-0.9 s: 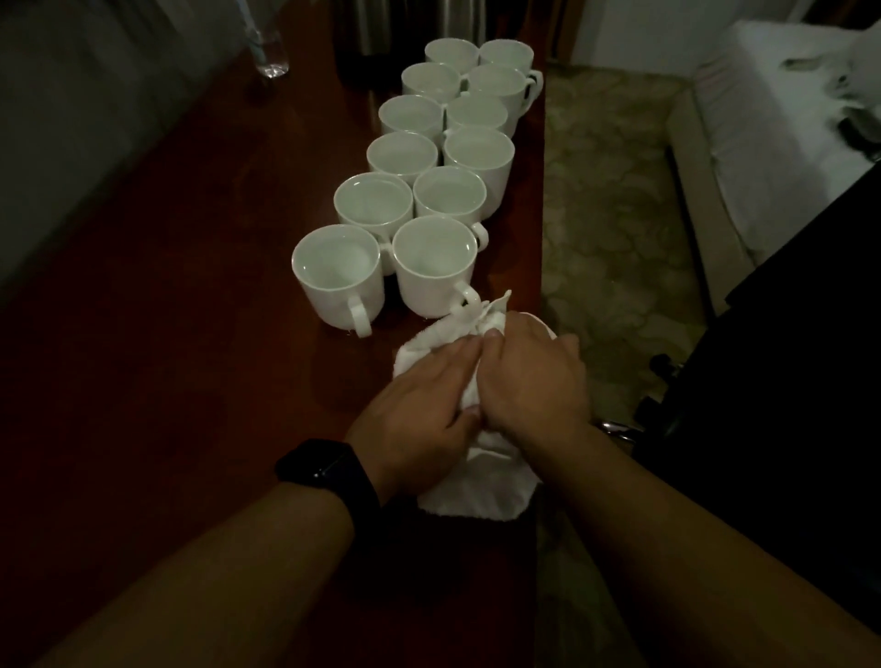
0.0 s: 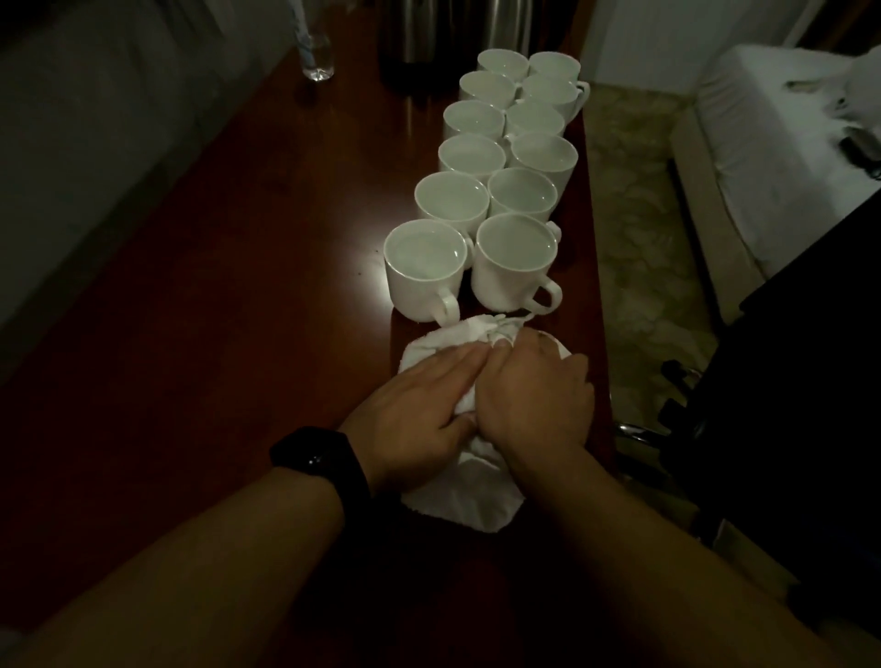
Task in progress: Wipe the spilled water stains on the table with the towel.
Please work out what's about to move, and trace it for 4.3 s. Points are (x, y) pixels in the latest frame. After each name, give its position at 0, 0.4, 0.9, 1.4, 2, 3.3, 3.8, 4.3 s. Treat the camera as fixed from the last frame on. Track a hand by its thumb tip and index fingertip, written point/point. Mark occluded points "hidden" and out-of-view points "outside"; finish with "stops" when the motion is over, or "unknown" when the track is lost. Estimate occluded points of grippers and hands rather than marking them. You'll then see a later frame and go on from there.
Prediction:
white towel: (475, 416) (441, 417) (415, 426) (396, 447) (439, 466) (442, 396) (455, 438) (474, 501)
left hand: (482, 407)/(494, 334) (452, 407)/(467, 332) (423, 408)/(437, 338) (400, 431)/(414, 358) (456, 499)/(434, 366) (419, 366)/(425, 338) (432, 422)/(437, 378) (444, 485)/(453, 435)
right hand: (500, 341)/(514, 341) (471, 339)/(483, 338) (441, 344)/(457, 334) (422, 366)/(439, 361) (473, 392)/(509, 334) (431, 364)/(465, 315) (447, 422)/(474, 362) (463, 483)/(495, 440)

